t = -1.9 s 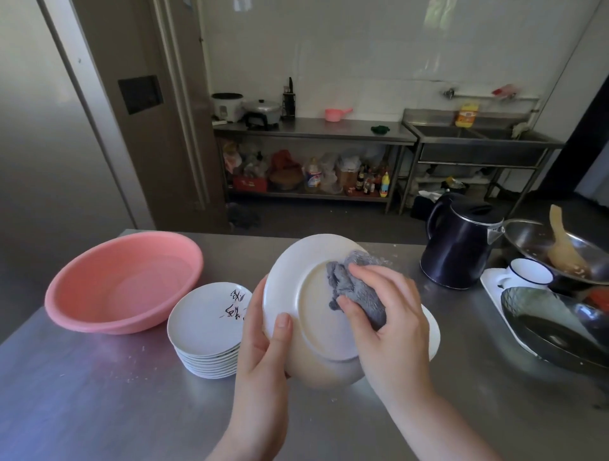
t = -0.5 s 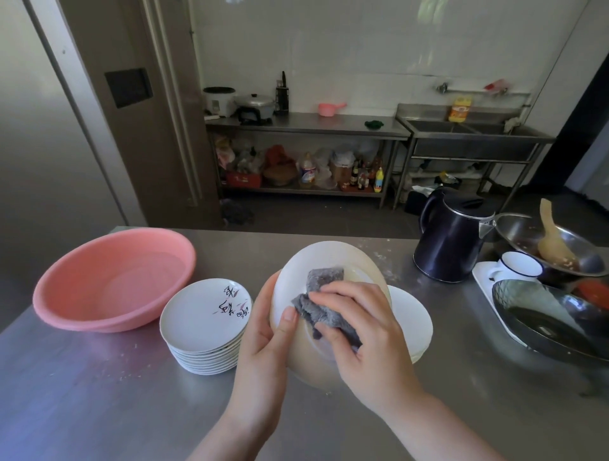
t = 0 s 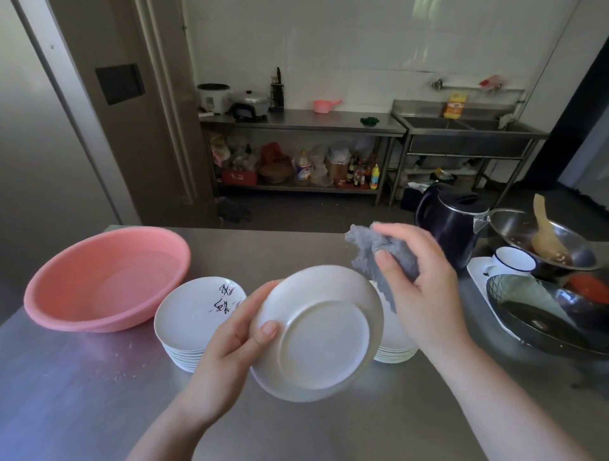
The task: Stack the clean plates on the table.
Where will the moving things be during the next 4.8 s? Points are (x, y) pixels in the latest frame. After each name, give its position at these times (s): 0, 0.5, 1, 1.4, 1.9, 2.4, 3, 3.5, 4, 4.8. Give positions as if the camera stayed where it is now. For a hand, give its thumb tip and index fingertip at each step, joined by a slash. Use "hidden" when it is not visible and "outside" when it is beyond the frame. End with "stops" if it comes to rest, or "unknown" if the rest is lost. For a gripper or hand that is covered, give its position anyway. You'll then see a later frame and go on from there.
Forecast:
gray cleaning cloth: (383, 257) (380, 311) (364, 314) (366, 321) (446, 334) (483, 343) (473, 347) (425, 347) (290, 345) (247, 347)
white plate with calligraphy: (317, 333) (328, 365) (338, 320) (344, 319) (368, 331) (389, 317) stops
left hand: (280, 324)/(297, 288) (299, 346)/(324, 316) (332, 314)/(287, 286) (341, 318)/(303, 284) (356, 346)/(329, 306) (391, 339)/(355, 299) (384, 346)/(355, 304) (332, 356)/(306, 319) (188, 354)/(176, 328) (174, 336)/(158, 332)
right hand: (380, 252)/(372, 230) (341, 328)/(345, 319) (347, 325)/(355, 329) (346, 346)/(355, 341) (429, 337)/(432, 322) (462, 344)/(470, 330) (452, 348)/(460, 335) (400, 357)/(413, 331) (271, 361)/(277, 334) (228, 360)/(236, 335)

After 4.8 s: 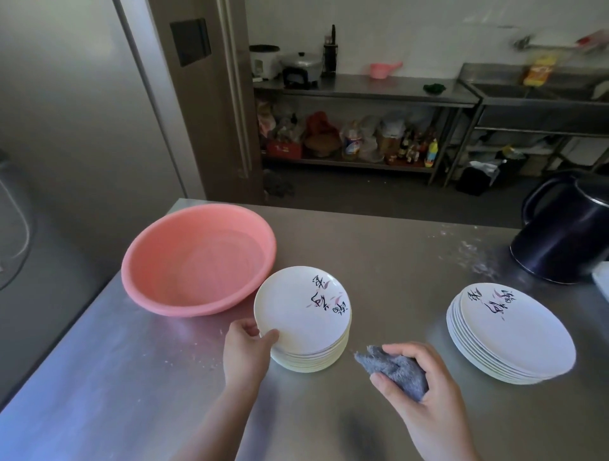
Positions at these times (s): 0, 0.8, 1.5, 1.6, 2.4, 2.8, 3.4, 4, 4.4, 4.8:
gray cleaning cloth: (397, 371) (476, 405) outside outside outside outside outside (495, 441) (472, 441) (484, 431)
white plate with calligraphy: (303, 310) (323, 323) outside outside outside outside outside outside outside outside
left hand: (275, 332)/(257, 325) (291, 348)/(274, 332) outside outside outside outside outside outside outside outside
right hand: (371, 382)/(381, 354) (446, 412)/(459, 384) outside outside outside outside/(490, 453) outside outside/(499, 444) outside/(477, 459) (507, 451)/(482, 433)

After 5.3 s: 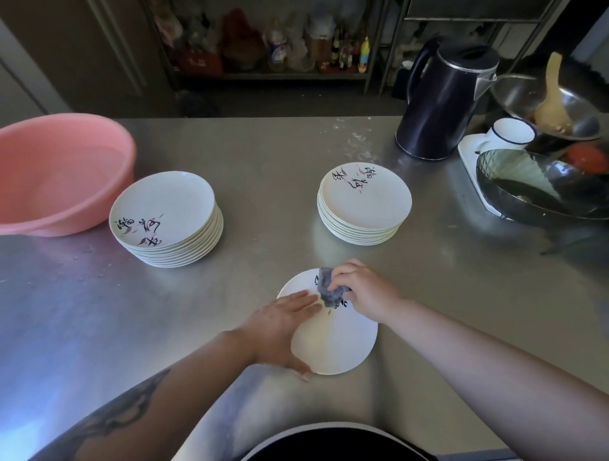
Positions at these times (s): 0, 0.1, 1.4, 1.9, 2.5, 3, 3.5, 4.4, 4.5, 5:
gray cleaning cloth: (330, 288) (330, 287) (340, 309) (340, 310) (321, 333) (324, 301) (360, 232) (367, 180) (367, 169) (297, 146)
white plate with calligraphy: (327, 321) (327, 320) (317, 306) (318, 305) (315, 305) (306, 287) (301, 253) (280, 248) (274, 251) (304, 242)
left hand: (313, 370)/(322, 295) (316, 369)/(320, 290) (322, 354)/(310, 288) (318, 354)/(304, 287) (320, 353)/(295, 315) (288, 316)/(288, 284) (275, 276)/(247, 233) (245, 259)/(215, 195) (236, 263)/(213, 198) (287, 253)/(264, 178)
right hand: (350, 291)/(331, 288) (348, 290)/(330, 287) (362, 307)/(342, 310) (363, 333)/(341, 322) (327, 359)/(321, 342) (323, 312)/(326, 303) (338, 242)/(330, 234) (356, 158)/(347, 147) (365, 154)/(356, 141) (287, 145)/(277, 135)

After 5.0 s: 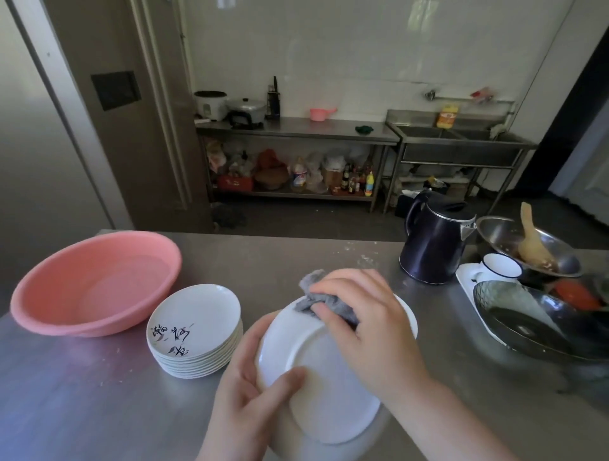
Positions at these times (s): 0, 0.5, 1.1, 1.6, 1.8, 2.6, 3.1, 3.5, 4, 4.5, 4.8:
gray cleaning cloth: (325, 300) (303, 305) (362, 289) (327, 306) (322, 304) (370, 282) (358, 251) (342, 271) (350, 294) (341, 283) (379, 269)
white plate with calligraphy: (328, 378) (323, 380) (297, 323) (293, 249) (301, 244) (301, 258) (317, 297) (320, 297) (311, 287) (334, 305) (331, 313)
left hand: (314, 387)/(300, 322) (308, 377)/(291, 312) (270, 312)/(253, 269) (275, 261)/(240, 237) (283, 252)/(257, 228) (247, 255)/(261, 236) (273, 279)/(287, 266) (284, 283)/(298, 271) (268, 274)/(284, 264) (306, 288)/(318, 277) (297, 292)/(312, 279)
right hand: (319, 301)/(311, 291) (297, 310)/(285, 289) (354, 278)/(354, 271) (315, 304)/(319, 293) (307, 306)/(309, 294) (367, 277)/(365, 266) (357, 247)/(355, 238) (339, 268)/(336, 259) (350, 296)/(346, 289) (343, 284)/(341, 275) (374, 268)/(372, 257)

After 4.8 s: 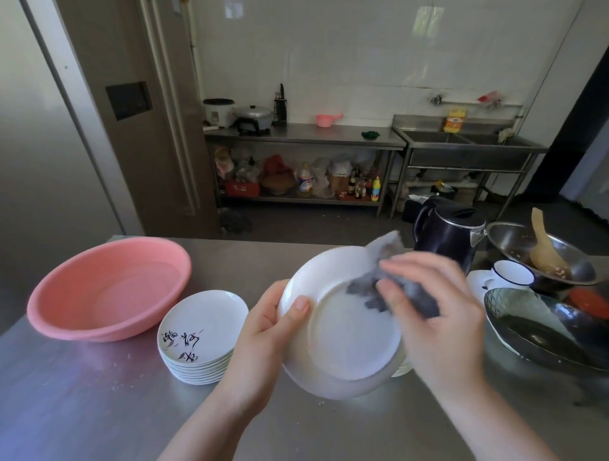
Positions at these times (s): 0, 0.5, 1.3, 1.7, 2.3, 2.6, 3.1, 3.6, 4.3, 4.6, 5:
gray cleaning cloth: (390, 278) (400, 304) (379, 326) (408, 345) (465, 366) (467, 359) (450, 355) (451, 358) (312, 373) (255, 372) (251, 375)
white plate with calligraphy: (343, 322) (348, 353) (348, 326) (362, 319) (386, 344) (391, 328) (387, 325) stops
left hand: (309, 300)/(323, 288) (322, 337)/(324, 340) (342, 307)/(318, 310) (345, 331)/(335, 302) (374, 358)/(365, 330) (397, 342)/(375, 319) (393, 362)/(362, 309) (381, 355)/(357, 318) (234, 379)/(231, 355) (169, 357)/(161, 350) (178, 347)/(158, 353)
right hand: (385, 277)/(384, 266) (376, 327)/(372, 299) (359, 346)/(375, 346) (394, 379)/(390, 345) (443, 380)/(450, 349) (452, 374)/(454, 347) (431, 370)/(439, 343) (434, 371)/(439, 346) (303, 392)/(305, 367) (247, 391)/(248, 368) (243, 393)/(242, 371)

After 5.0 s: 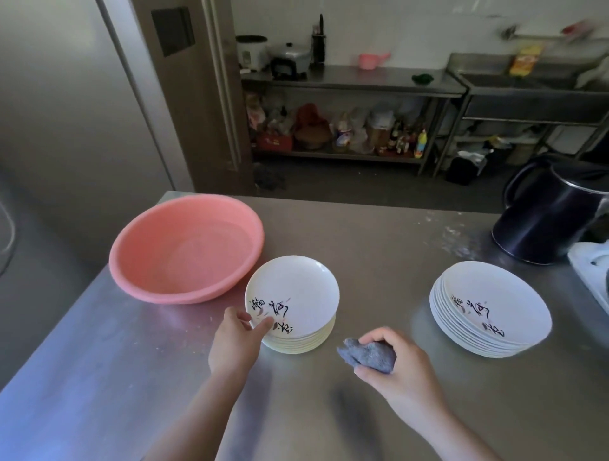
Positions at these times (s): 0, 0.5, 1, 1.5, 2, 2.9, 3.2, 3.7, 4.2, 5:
gray cleaning cloth: (368, 355) (367, 355) (400, 365) (556, 441) outside (463, 433) outside (477, 417) (455, 394) (463, 398)
white plate with calligraphy: (292, 297) (292, 295) (311, 294) (435, 392) outside (468, 460) outside outside (472, 455) (471, 449)
left hand: (271, 316)/(249, 321) (268, 319)/(256, 319) (283, 320)/(264, 297) (401, 415)/(384, 382) outside/(420, 452) outside/(423, 422) outside/(420, 421) outside/(439, 445) outside/(456, 427) outside/(448, 415)
right hand: (359, 374)/(361, 352) (358, 372)/(360, 349) (388, 383)/(394, 361) (529, 451)/(548, 432) outside (469, 450)/(453, 418) outside (505, 435)/(476, 414) (496, 430)/(456, 409) (498, 418)/(461, 410)

